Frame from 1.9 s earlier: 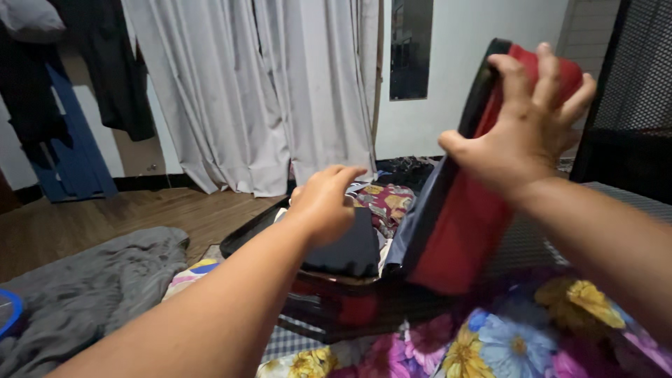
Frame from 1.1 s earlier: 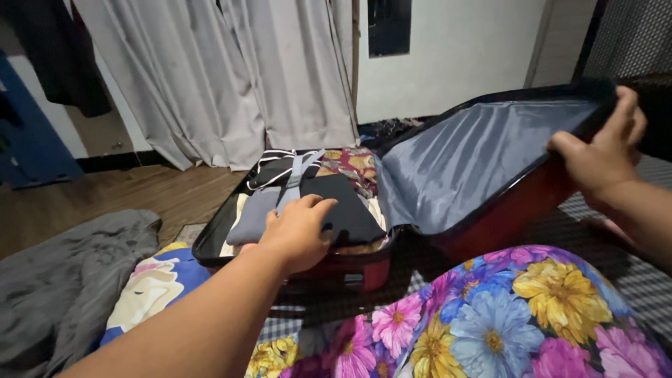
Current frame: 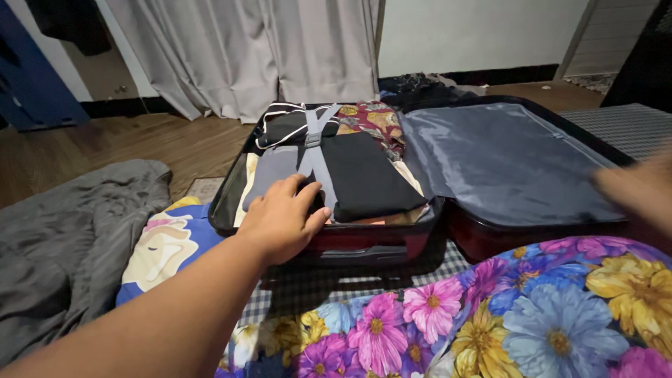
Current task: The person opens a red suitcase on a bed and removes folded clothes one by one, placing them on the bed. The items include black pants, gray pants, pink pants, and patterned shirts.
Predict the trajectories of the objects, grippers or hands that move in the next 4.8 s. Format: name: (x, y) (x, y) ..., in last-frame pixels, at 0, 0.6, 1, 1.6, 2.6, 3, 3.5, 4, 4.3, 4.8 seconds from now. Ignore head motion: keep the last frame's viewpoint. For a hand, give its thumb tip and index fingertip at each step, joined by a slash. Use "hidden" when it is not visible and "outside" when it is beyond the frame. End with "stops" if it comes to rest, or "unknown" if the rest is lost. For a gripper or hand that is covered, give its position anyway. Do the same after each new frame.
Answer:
red suitcase: (420, 184) (408, 182) (410, 188) (420, 205) stops
left hand: (326, 214)/(317, 185) (324, 217)/(306, 220) (359, 257)/(333, 249) (323, 179)/(315, 167) (332, 168)/(331, 176) (326, 171)/(322, 178) (321, 168)/(321, 177) (327, 172)/(329, 177) (334, 189)/(333, 181) (335, 222)/(319, 195)
right hand: (596, 159)/(634, 131) (357, 231)/(378, 235) (397, 262)/(415, 259) (342, 167)/(345, 175) (337, 172)/(340, 178) (334, 176)/(334, 182) (328, 174)/(328, 183) (334, 178)/(332, 186) (344, 178)/(342, 185) (389, 266)/(387, 268)

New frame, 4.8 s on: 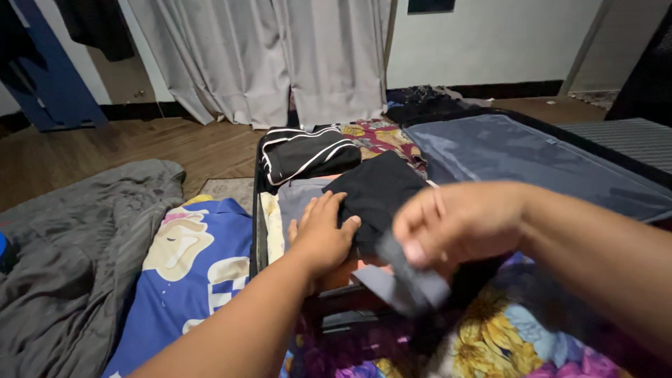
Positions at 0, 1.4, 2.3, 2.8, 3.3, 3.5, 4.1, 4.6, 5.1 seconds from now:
black pants: (380, 194) (407, 181) (367, 194) (398, 159) (396, 193) (383, 187) (389, 201) (372, 156) (365, 166)
left hand: (357, 221)/(342, 195) (392, 163)/(379, 139) (350, 127)/(349, 129) (327, 134)/(323, 115) (390, 125)/(429, 44) (367, 84)/(377, 71) (390, 131)/(381, 90) (283, 8)/(281, 19) (235, 59)/(233, 75)
right hand: (412, 256)/(410, 259) (416, 117)/(408, 120) (382, 165)/(396, 173) (434, 87)/(424, 89) (404, 69)/(381, 69) (417, 82)/(395, 86) (378, 102)/(369, 109) (444, 127)/(439, 118) (486, 139)/(476, 112)

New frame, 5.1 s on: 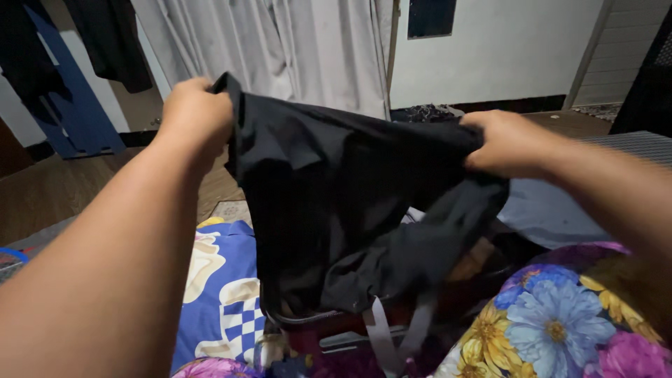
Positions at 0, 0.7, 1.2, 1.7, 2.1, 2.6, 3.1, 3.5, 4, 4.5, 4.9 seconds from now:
black pants: (357, 194) (348, 206) (377, 221) (366, 219) (370, 183) (374, 169) outside (377, 184) (394, 196) (408, 217) (407, 214)
left hand: (228, 100)/(227, 114) (216, 152)/(232, 152) (277, 186)/(284, 176) (280, 193)/(293, 191) (241, 137)/(250, 129) (284, 109)/(285, 110) outside (255, 192)/(260, 192) (235, 196)/(244, 204) (272, 213)/(265, 221) (363, 248)/(355, 226)
right hand: (473, 166)/(462, 139) (563, 152)/(570, 145) (444, 277)/(426, 236) (453, 210)/(452, 205) (478, 147)/(471, 152) (478, 97)/(477, 105) outside (535, 156)/(536, 151) (593, 176)/(601, 163) (579, 177)/(586, 177) (498, 221)/(490, 213)

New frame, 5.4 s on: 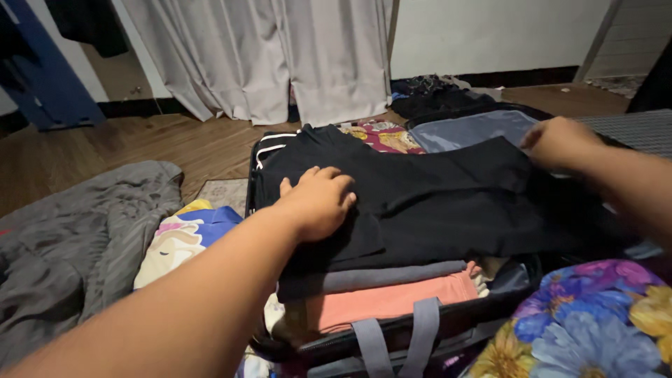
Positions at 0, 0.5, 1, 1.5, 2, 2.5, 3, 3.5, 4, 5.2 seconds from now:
black pants: (420, 205) (424, 207) (422, 200) (423, 195) (423, 216) (430, 226) (434, 226) (445, 222) (348, 225) (352, 245)
left hand: (353, 201)/(351, 185) (361, 180)/(357, 164) (308, 152)/(296, 145) (291, 133)/(287, 132) (269, 181)/(274, 170) (311, 197)/(317, 179) (389, 238)/(374, 211) (368, 165)/(365, 179) (284, 188)/(274, 160) (345, 236)/(323, 201)
right hand: (537, 155)/(526, 148) (506, 165)/(491, 150) (538, 134)/(532, 122) (564, 135)/(559, 120) (627, 165)/(615, 155) (601, 176)/(611, 183) (586, 190)/(603, 199) (525, 108)/(529, 101) (406, 160)/(397, 165) (387, 233)/(392, 201)

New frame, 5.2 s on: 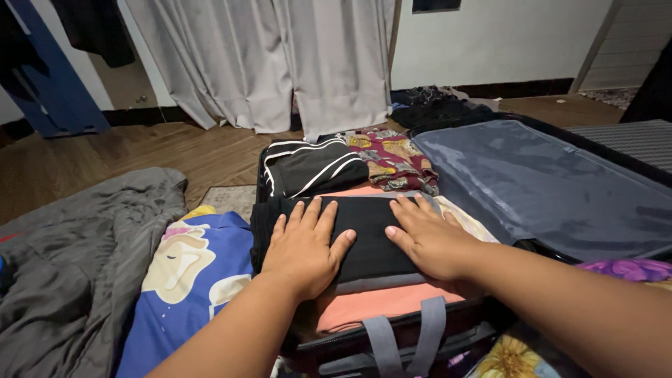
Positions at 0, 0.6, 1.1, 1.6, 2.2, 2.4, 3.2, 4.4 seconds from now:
black pants: (362, 236) (376, 232) (432, 159) (596, 144) (577, 188) stops
gray pants: (378, 281) (378, 281) (378, 281) (378, 281) (378, 281) (389, 241) (416, 118) (400, 242)
left hand: (351, 235)/(330, 202) (354, 236)/(332, 206) (389, 191)/(366, 163) (394, 252)/(376, 217) (389, 273)/(376, 239) (382, 260)/(372, 201) (370, 60)/(418, 28) (301, 250)/(303, 228)
right hand: (391, 233)/(395, 203) (412, 227)/(428, 218) (486, 81)/(487, 86) (534, 135)/(526, 120) (404, 215)/(414, 203) (397, 225)/(396, 220) (390, 196)/(350, 204) (447, 220)/(462, 211)

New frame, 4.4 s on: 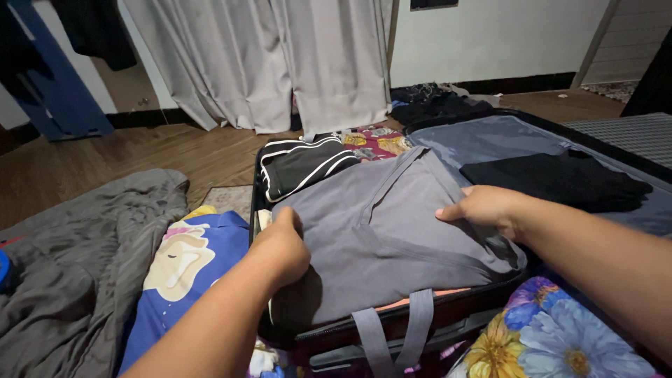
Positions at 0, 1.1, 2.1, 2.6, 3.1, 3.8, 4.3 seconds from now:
gray pants: (388, 236) (520, 160) (595, 180) (579, 174) (559, 183) stops
pink pants: (420, 298) (420, 298) (420, 298) (420, 298) (420, 298) (420, 298) (376, 251)
left hand: (293, 246)/(296, 225) (418, 163)/(417, 124) (521, 221)/(501, 193) (507, 230)/(487, 204) (479, 216)/(462, 182) (364, 218)/(346, 189) (337, 244)/(312, 218)
right hand: (438, 215)/(454, 206) (565, 119)/(566, 114) (487, 192)/(499, 168) (496, 188)/(502, 179) (476, 197)/(482, 169) (402, 198)/(400, 177) (396, 232)/(406, 220)

